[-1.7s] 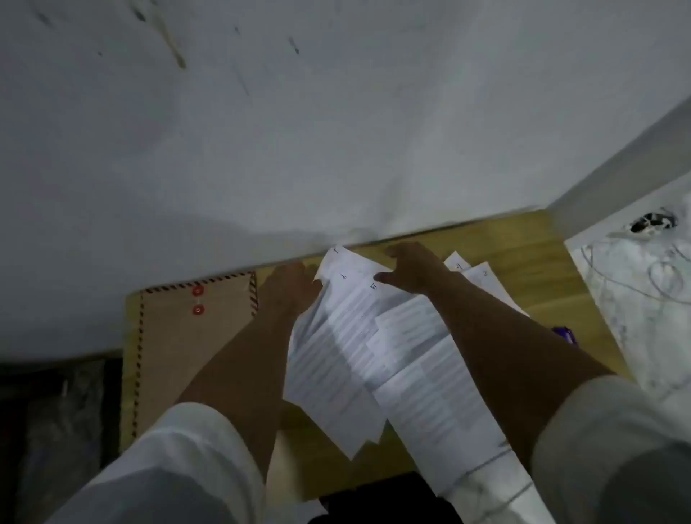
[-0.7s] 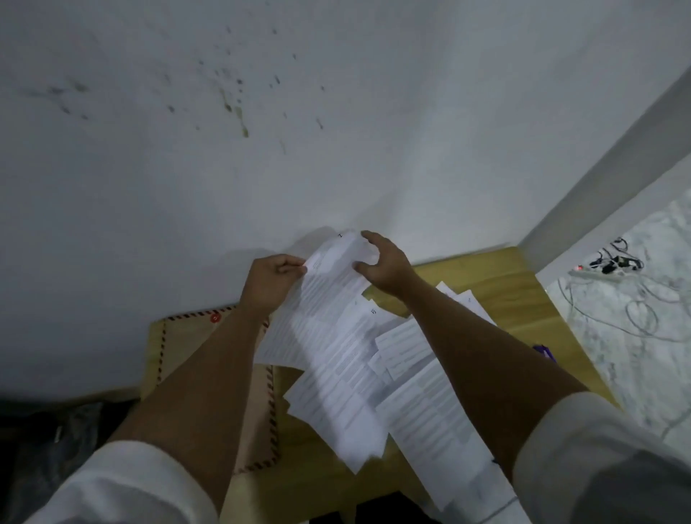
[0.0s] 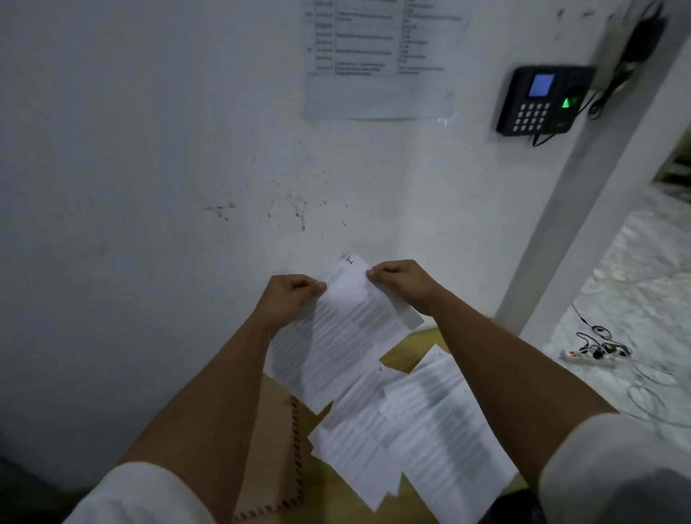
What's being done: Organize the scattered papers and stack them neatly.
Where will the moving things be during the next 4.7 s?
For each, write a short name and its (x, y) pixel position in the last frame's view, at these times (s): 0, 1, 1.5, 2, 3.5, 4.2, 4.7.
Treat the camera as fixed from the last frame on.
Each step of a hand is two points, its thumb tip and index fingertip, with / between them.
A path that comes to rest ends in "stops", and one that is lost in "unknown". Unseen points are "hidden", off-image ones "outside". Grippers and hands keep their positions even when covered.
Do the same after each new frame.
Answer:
printed sheet numbered 1: (338, 333) (439, 335) (414, 355) (408, 355) (347, 292) (331, 302) (338, 317)
printed sheet numbered 2: (421, 389) (421, 389) (453, 387) (446, 386) (392, 244) hidden hidden
left hand: (325, 284)/(324, 290) (425, 303)/(420, 308) (399, 334)/(405, 337) (394, 334)/(399, 339) (324, 243)/(315, 269) (307, 241)/(306, 237) (319, 257)/(318, 265)
right hand: (369, 274)/(366, 278) (466, 287)/(464, 290) (454, 357)/(466, 352) (463, 365)/(468, 359) (379, 209)/(372, 214) (357, 211)/(356, 215) (368, 229)/(367, 231)

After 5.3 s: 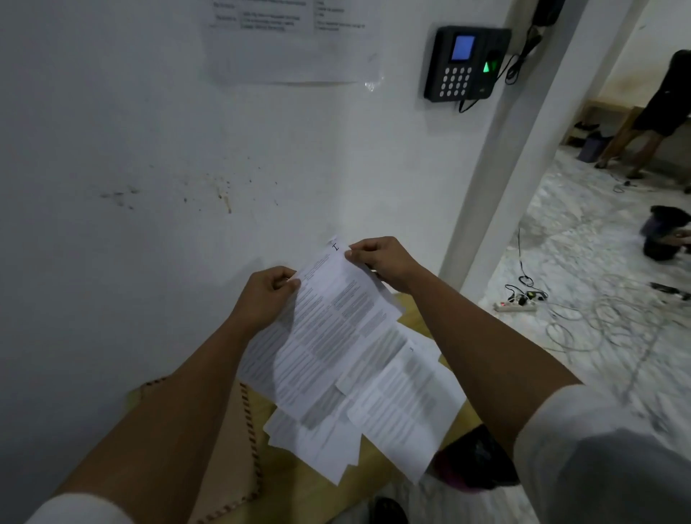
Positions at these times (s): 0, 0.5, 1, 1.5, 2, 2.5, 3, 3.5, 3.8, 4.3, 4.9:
printed sheet numbered 1: (318, 333) (332, 341) (338, 347) (342, 352) (340, 342) (319, 313) (281, 309) (269, 322) (285, 318) (295, 365) (272, 402)
printed sheet numbered 3: (406, 408) (406, 408) (405, 415) (412, 416) (416, 356) (395, 280) hidden hidden hidden hidden hidden
left hand: (296, 281)/(301, 287) (318, 312)/(322, 316) (327, 321)/(330, 328) (330, 326)/(334, 332) (326, 309)/(331, 316) (293, 265)/(293, 273) (242, 248)/(249, 264) (237, 264)/(225, 281) (248, 279)/(245, 296) (264, 322)/(269, 292) (243, 369)/(248, 344)
right hand: (349, 256)/(348, 257) (407, 334)/(412, 329) (403, 359)/(413, 344) (412, 340)/(412, 343) (413, 307)/(413, 308) (362, 227)/(358, 232) (298, 210)/(302, 206) (296, 231)/(296, 225) (315, 244)/(308, 228) (325, 297)/(318, 287) (306, 344)/(309, 332)

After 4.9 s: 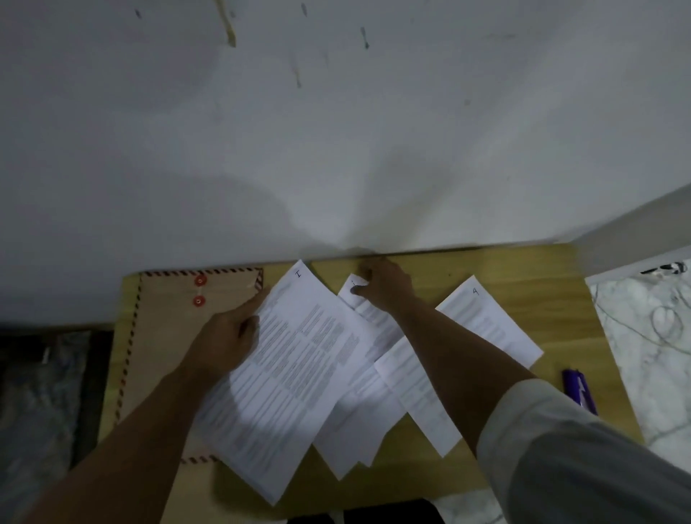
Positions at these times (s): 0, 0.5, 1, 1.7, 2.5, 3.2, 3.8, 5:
printed sheet numbered 1: (283, 378) (281, 376) (305, 369) (325, 364) (283, 487) outside outside (311, 423)
printed sheet numbered 4: (475, 330) (475, 330) (444, 377) (445, 363) (587, 301) hidden hidden hidden
left hand: (255, 315)/(267, 283) (252, 313)/(262, 282) (296, 306)/(287, 293) (301, 294)/(324, 264) (217, 321)/(239, 361) outside/(67, 335) unknown
right hand: (351, 290)/(359, 270) (379, 281)/(380, 267) (459, 305)/(489, 274) (480, 318)/(511, 313) outside/(657, 236) unknown

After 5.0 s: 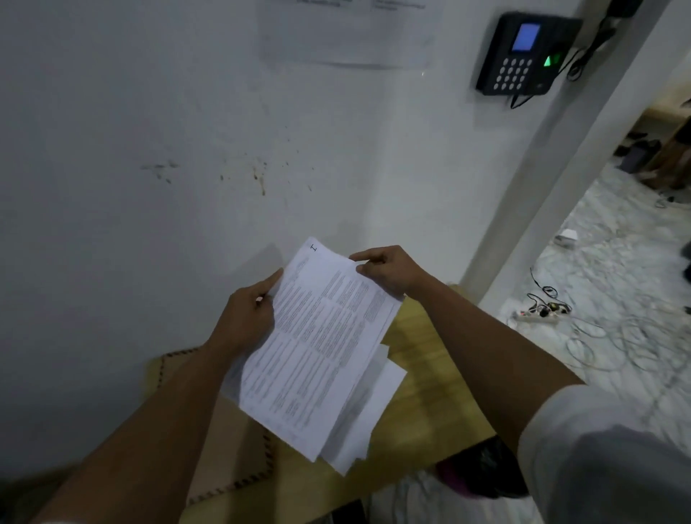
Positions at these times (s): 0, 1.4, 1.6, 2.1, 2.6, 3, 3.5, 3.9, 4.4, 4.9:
printed sheet numbered 1: (315, 346) (269, 360) (264, 357) (252, 361) (266, 327) (269, 295) (272, 302) (282, 302) (294, 291) (304, 358)
printed sheet numbered 5: (365, 411) (345, 404) (343, 402) (348, 382) (358, 284) (348, 258) hidden hidden hidden hidden
left hand: (267, 296)/(281, 270) (245, 334)/(253, 324) (241, 334)/(249, 315) (228, 333)/(241, 320) (235, 286)/(248, 287) (221, 245)/(227, 246) (221, 234)/(231, 238) (226, 231)/(230, 225) (256, 259)/(257, 227) (269, 321)/(278, 291)
right hand: (362, 271)/(356, 264) (348, 350)/(359, 328) (348, 350)/(358, 332) (365, 329)/(365, 329) (345, 242)/(343, 243) (320, 196)/(311, 203) (314, 170)/(305, 184) (322, 204)/(323, 194) (341, 227)/(334, 207) (353, 303)/(347, 294)

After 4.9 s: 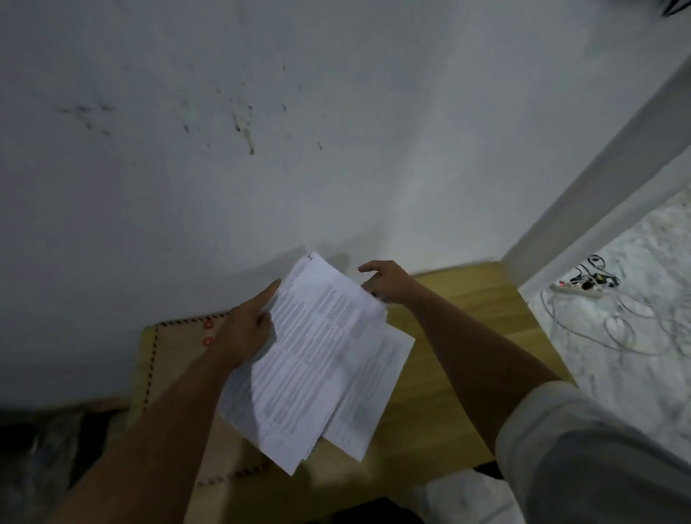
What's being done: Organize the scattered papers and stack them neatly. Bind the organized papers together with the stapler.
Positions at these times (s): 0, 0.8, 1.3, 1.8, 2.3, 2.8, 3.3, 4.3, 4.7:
printed sheet numbered 1: (304, 362) (284, 373) (277, 365) (256, 324) (231, 334) (272, 334) (363, 283) (415, 324) (432, 323)
printed sheet numbered 6: (370, 389) (357, 367) (377, 288) hidden hidden hidden hidden hidden hidden
left hand: (265, 314)/(277, 277) (246, 346)/(255, 320) (228, 314)/(255, 269) (161, 251)/(177, 260) (121, 246)/(138, 249) (173, 250)/(187, 266) (291, 279)/(299, 277) (366, 296)/(369, 302) (379, 287)/(386, 294)
right hand: (370, 293)/(364, 278) (375, 318)/(370, 303) (379, 235)/(371, 242) (338, 170)/(316, 191) (300, 192)/(293, 179) (374, 211)/(378, 187) (421, 279)/(422, 259) (447, 296)/(440, 288) (474, 292)/(467, 287)

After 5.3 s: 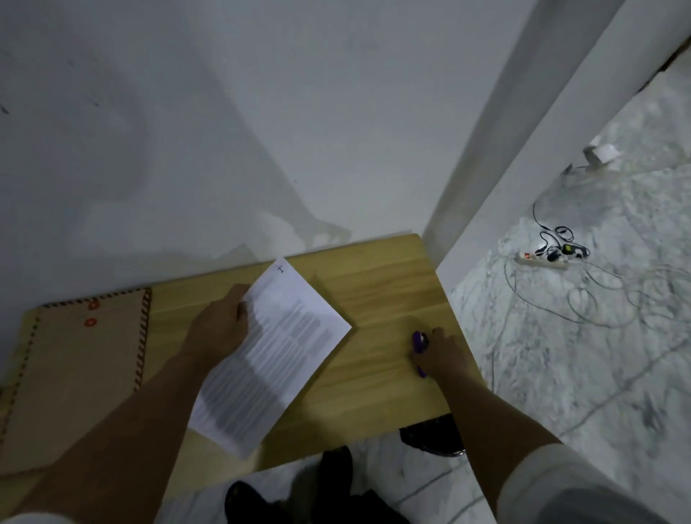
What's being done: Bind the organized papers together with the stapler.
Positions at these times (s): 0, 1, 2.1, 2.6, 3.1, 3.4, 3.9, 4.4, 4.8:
printed sheet numbered 1: (268, 357) (246, 345) (264, 356) (261, 355) (272, 357) (272, 352) (275, 350) (269, 351) (283, 350)
purple stapler: (420, 351) (362, 240) (381, 255) (381, 255) (376, 256) (377, 253) (376, 249) (373, 249) (386, 252)
left hand: (243, 304)/(248, 291) (238, 260)/(262, 225) (266, 259)/(298, 224) (267, 257)/(300, 222) (279, 258)/(313, 224) (277, 256)/(312, 223) (282, 255)/(317, 222) (281, 256)/(319, 227) (293, 255)/(329, 227)
right hand: (413, 356)/(433, 344) (361, 236)/(352, 244) (366, 254)/(358, 245) (366, 257)/(356, 244) (362, 255)/(355, 243) (360, 256)/(355, 247) (358, 250)/(352, 243) (355, 245)/(352, 246) (367, 246)/(364, 249)

